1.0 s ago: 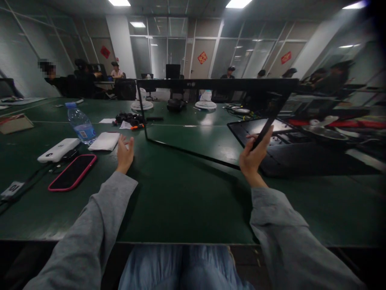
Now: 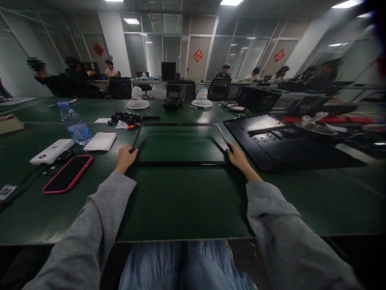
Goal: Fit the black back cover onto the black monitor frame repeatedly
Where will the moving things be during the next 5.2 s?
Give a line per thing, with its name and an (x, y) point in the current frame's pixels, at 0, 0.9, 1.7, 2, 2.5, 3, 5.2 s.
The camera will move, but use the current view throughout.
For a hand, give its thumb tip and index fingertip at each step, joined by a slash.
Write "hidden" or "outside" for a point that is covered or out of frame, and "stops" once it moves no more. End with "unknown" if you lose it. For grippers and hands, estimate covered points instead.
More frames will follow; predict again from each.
black rectangular monitor frame: (180, 143) (181, 147) (181, 146) (181, 146) (186, 144) (189, 144) (183, 106)
left hand: (136, 150)/(136, 149) (138, 150)/(138, 150) (137, 150)/(138, 149) (137, 148)/(136, 146) (133, 139)/(136, 143) (157, 155)/(155, 145) (151, 145)/(148, 142)
right hand: (228, 151)/(227, 142) (227, 152)/(226, 144) (228, 153)/(227, 144) (229, 153)/(228, 144) (235, 153)/(235, 144) (236, 152)/(237, 145) (283, 161)/(314, 158)

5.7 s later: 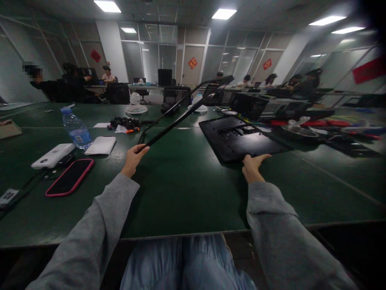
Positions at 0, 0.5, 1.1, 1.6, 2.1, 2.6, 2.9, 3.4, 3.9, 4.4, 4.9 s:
black rectangular monitor frame: (180, 111) (179, 122) (186, 139) (186, 142) (186, 142) (184, 144) (184, 144) (181, 145) stops
black monitor back cover: (223, 143) (184, 145) (186, 143) (186, 143) (186, 143) (184, 145) (184, 144) (181, 146) stops
left hand: (149, 147)/(146, 145) (151, 149)/(147, 146) (156, 157)/(155, 154) (157, 161)/(156, 157) (142, 151)/(140, 145) (140, 152)/(138, 150) (140, 151)/(139, 151) (137, 150)/(131, 149) (151, 150)/(148, 142) (152, 153)/(151, 146) (140, 149)/(141, 147)

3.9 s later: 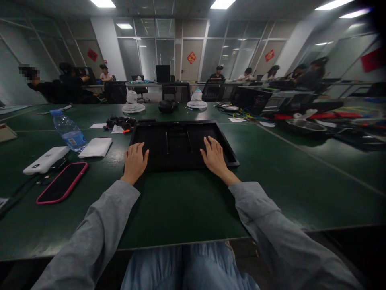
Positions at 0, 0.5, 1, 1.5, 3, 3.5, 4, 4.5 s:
left hand: (147, 151)/(144, 143) (149, 154)/(148, 147) (135, 150)/(137, 148) (125, 151)/(125, 149) (130, 150)/(129, 150) (130, 150)/(129, 150) (130, 150)/(129, 150) (128, 149)/(125, 147)
right hand: (203, 149)/(204, 136) (202, 151)/(201, 140) (209, 150)/(206, 141) (230, 147)/(233, 143) (222, 149)/(222, 142) stops

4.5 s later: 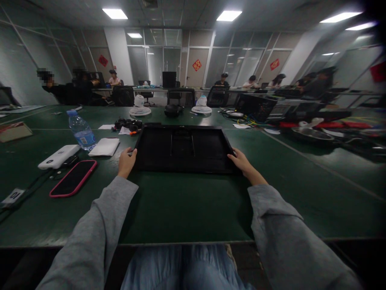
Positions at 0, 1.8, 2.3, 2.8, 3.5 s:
black rectangular monitor frame: (183, 148) hidden (268, 123) (247, 120) (219, 117)
black monitor back cover: (183, 149) hidden (286, 148) stops
left hand: (135, 150)/(132, 148) (132, 150)/(126, 148) (132, 150)/(126, 148) (118, 157)/(111, 151) (134, 154)/(129, 146)

